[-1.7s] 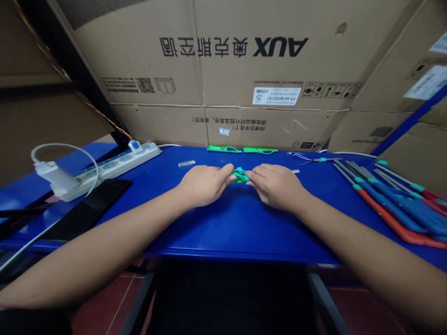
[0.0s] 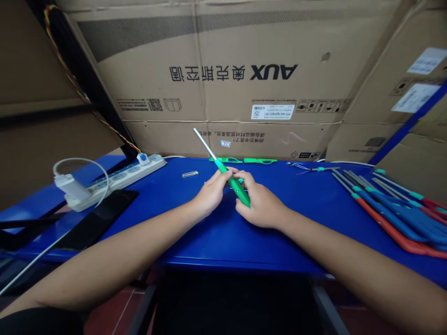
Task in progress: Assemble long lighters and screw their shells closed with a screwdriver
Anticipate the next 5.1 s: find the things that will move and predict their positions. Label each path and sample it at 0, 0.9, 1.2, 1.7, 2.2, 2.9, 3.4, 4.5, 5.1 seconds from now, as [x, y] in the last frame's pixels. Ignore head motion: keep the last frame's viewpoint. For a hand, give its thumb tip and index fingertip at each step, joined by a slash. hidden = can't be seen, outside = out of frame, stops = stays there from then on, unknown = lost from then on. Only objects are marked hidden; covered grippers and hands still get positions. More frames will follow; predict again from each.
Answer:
green long lighter: [229, 177] [237, 172] [236, 169] [218, 201] [218, 203] [221, 205] [221, 205] [221, 205] [237, 210]
tiny screw: hidden [217, 185] [217, 185] [217, 185] hidden hidden [239, 188] [246, 188] [252, 206]
left hand: [233, 171]/[237, 172] [257, 268]/[237, 251] [256, 283]/[237, 263] [216, 178]/[216, 178] [216, 185]/[218, 187] [216, 185]/[219, 186] [239, 189]/[244, 179] [248, 192]/[248, 188] [251, 220]/[250, 208]
right hand: [239, 202]/[233, 181] [243, 189]/[240, 175] [243, 188]/[240, 175] [234, 213]/[228, 197] [235, 210]/[229, 193] [248, 194]/[242, 180] [242, 191]/[242, 192] [252, 196]/[251, 199] [258, 212]/[260, 215]

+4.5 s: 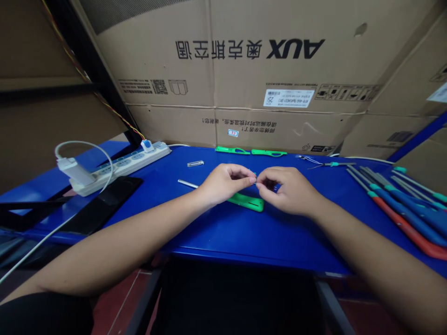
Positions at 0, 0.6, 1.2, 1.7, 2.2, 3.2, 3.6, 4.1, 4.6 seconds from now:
green long lighter: [233, 198] [245, 202] [248, 202] [244, 201] stops
small red-handled screwdriver: [251, 182] [251, 182] [251, 182] [251, 182] [251, 182] [272, 175] [268, 180] [266, 179] [264, 183]
tiny screw: [256, 180] [261, 199] [262, 199] hidden hidden hidden hidden hidden hidden
left hand: [257, 184]/[257, 180] [258, 213]/[257, 201] [258, 213]/[257, 198] [258, 210]/[257, 201] [256, 209]/[257, 200] [256, 210]/[259, 198] [256, 211]/[260, 198] [257, 211]/[260, 199] [255, 211]/[264, 200]
right hand: [261, 189]/[260, 192] [267, 206]/[268, 208] [269, 205]/[270, 207] [265, 201]/[264, 202] [267, 205]/[256, 207] [285, 166]/[274, 167] [279, 172]/[269, 174] [277, 171]/[267, 174] [260, 174]/[275, 178]

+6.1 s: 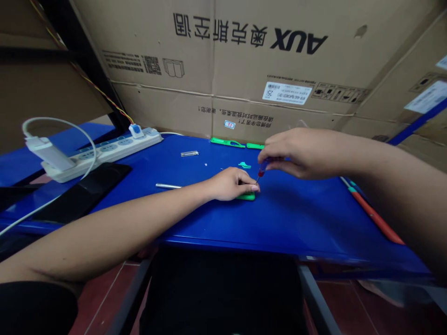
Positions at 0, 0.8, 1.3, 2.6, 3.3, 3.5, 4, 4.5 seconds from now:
left hand: [257, 190]/[258, 194] [255, 191]/[256, 195] [255, 191]/[256, 195] [251, 205]/[254, 190] [251, 205]/[255, 191] [251, 204]/[256, 191] [251, 204]/[255, 191] [244, 211]/[246, 182]
right hand: [263, 170]/[260, 170] [261, 169]/[264, 165] [266, 169]/[262, 172] [265, 178]/[263, 177] [260, 175]/[264, 172] [262, 177]/[262, 174] [258, 175]/[262, 172] [256, 167]/[274, 172]

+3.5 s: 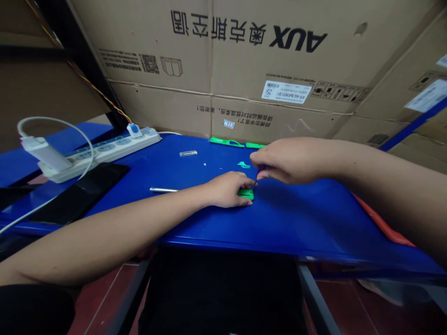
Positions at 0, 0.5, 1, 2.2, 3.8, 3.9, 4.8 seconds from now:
green long lighter: [241, 194] [241, 193] [237, 193] [245, 164] [371, 205] stops
green lighter shell half: [255, 146] [255, 146] [255, 146] [255, 146] [263, 148] [263, 148] [254, 204]
metal lighter nozzle tube with wires: hidden hidden hidden [334, 158] hidden [316, 158] [292, 166]
left hand: [251, 204]/[256, 191] [251, 204]/[255, 191] [243, 211]/[246, 182] [254, 206]/[247, 199] [253, 146]/[249, 140] [253, 148]/[249, 141] [226, 148]/[226, 144]
right hand: [262, 176]/[261, 174] [258, 175]/[262, 172] [256, 166]/[274, 171] [245, 179]/[243, 175] unknown

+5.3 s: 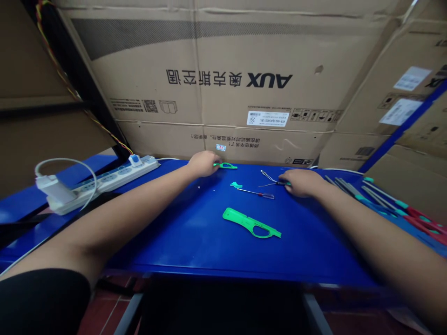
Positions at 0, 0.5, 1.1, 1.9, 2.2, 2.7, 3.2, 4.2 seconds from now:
green lighter shell half: [251, 223] [247, 221] [250, 169] stops
green lighter shell half: [223, 166] [226, 161] [240, 230] [236, 234] stops
metal lighter nozzle tube with wires: [285, 183] [288, 183] [288, 183] [276, 174] [254, 187] [244, 199] [240, 199] [236, 211]
left hand: [217, 165]/[219, 163] [213, 164]/[213, 165] [222, 232]/[224, 235] [234, 202]/[237, 201] [236, 207]/[239, 176] [219, 171]/[241, 190] [234, 201]/[233, 208] [235, 212]/[230, 216]
right hand: [286, 186]/[280, 182] [252, 230]/[254, 212] [254, 168]/[256, 171] [278, 177]/[276, 177] [254, 191]/[249, 188] [245, 203]/[237, 199] [244, 204]/[238, 200] [238, 214]/[232, 215]

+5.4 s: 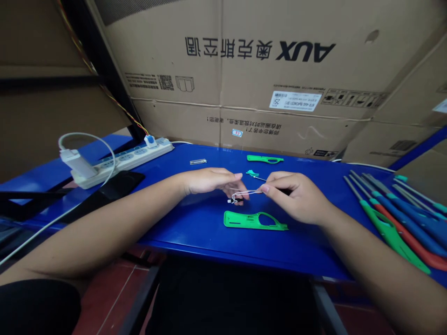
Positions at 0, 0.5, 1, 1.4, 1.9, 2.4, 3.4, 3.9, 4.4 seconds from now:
metal lighter nozzle tube with wires: [264, 191] [290, 221] [296, 227] [290, 225] [286, 228] [286, 230] [272, 229] [278, 230] [275, 232]
left hand: [247, 176]/[250, 199] [255, 218]/[258, 220] [263, 226]/[264, 235] [251, 221]/[253, 221] [253, 218]/[254, 220] [253, 221]/[254, 220] [244, 220]/[250, 219] [249, 224]/[260, 220] [248, 224]/[257, 231]
right hand: [261, 187]/[269, 202] [291, 223]/[279, 217] [296, 229]/[289, 221] [293, 228]/[283, 218] [288, 234]/[279, 227] [283, 235]/[279, 228] [262, 222]/[251, 225] [264, 237]/[257, 223] [272, 232]/[263, 233]

